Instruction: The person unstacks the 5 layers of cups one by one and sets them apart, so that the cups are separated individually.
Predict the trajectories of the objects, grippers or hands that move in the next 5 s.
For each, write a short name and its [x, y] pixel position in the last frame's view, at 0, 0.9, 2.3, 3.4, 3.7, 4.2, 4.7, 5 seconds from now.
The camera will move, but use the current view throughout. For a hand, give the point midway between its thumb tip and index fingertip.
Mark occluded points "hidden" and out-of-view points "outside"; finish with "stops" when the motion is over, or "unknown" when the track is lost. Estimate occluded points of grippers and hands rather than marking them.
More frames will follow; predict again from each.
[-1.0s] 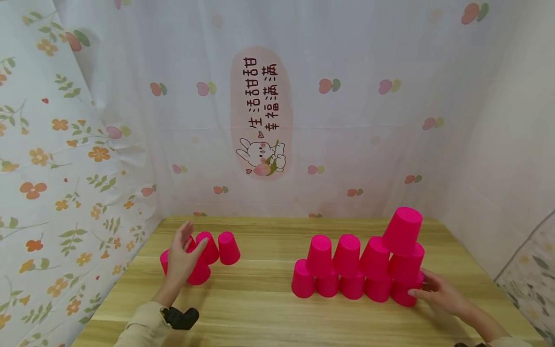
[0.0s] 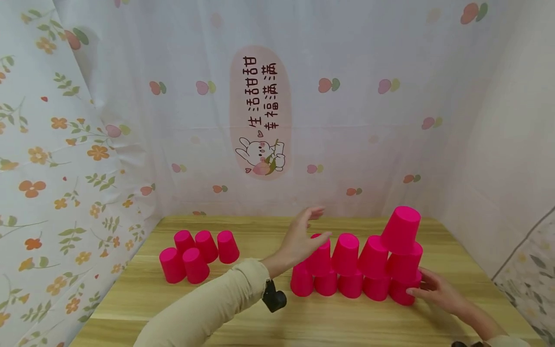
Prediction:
pink plastic cup: [401, 229] [402, 228] [350, 198] [230, 243] [224, 253] [221, 264] stops
left hand: [331, 222] [406, 224] [353, 196] [230, 241] [225, 252] [220, 263] [217, 264] [216, 262]

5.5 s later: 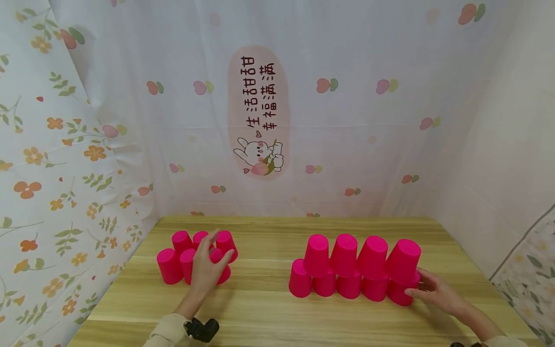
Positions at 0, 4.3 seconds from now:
pink plastic cup: [317, 254] [246, 247]
left hand: [229, 242] [247, 239]

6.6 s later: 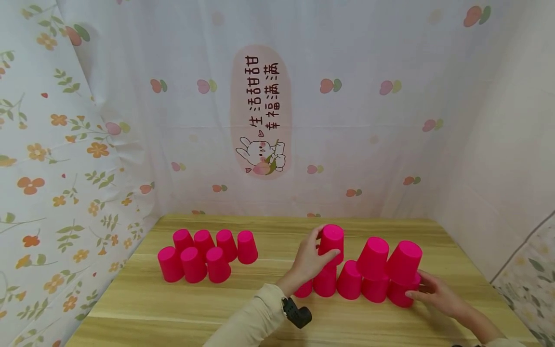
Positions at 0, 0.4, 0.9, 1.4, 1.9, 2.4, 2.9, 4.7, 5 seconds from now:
pink plastic cup: [331, 244] [283, 237] [249, 249] [242, 260] [241, 264] stops
left hand: [336, 238] [286, 231] [253, 244] [244, 255] [241, 260] [241, 254] [270, 231] [384, 253] [382, 250]

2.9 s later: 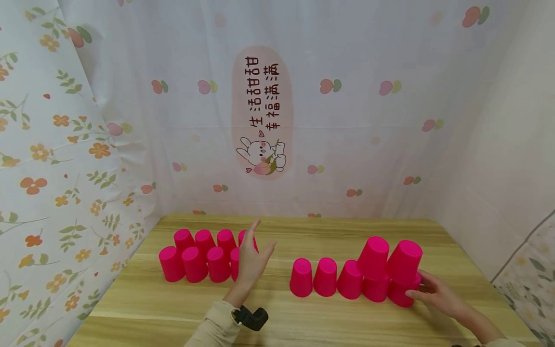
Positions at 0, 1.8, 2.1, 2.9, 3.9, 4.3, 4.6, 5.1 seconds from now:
pink plastic cup: [373, 257] [376, 256] [374, 255] [284, 218] [148, 252] [138, 273] [149, 286] [156, 288]
left hand: [270, 230] [384, 252] [382, 249] [290, 208] [145, 241] [133, 266] [143, 276] [151, 281]

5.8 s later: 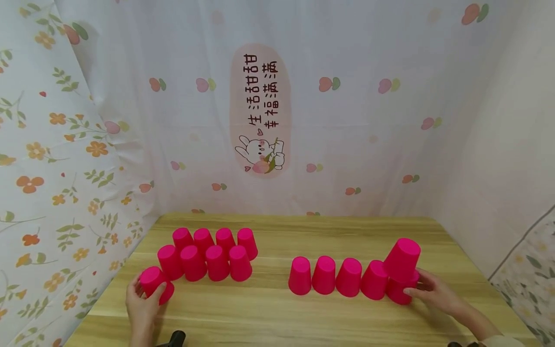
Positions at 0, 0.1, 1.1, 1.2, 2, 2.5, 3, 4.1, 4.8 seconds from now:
pink plastic cup: [402, 259] [402, 259] [402, 259] [402, 259] [402, 259] [402, 259] [408, 258] [362, 241] [280, 235]
left hand: [152, 280] [152, 281] [219, 228] [230, 225] [365, 254] [403, 249] [423, 253] [373, 233] [289, 226]

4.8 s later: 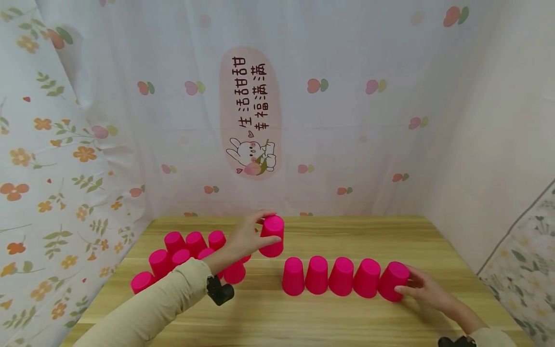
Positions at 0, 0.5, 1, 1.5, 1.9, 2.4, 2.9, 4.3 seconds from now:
pink plastic cup: [271, 236] [212, 239] [168, 263] [166, 281] [173, 288] stops
left hand: [281, 227] [215, 230] [170, 252] [168, 272] [172, 280] [172, 280] [191, 252] [300, 264]

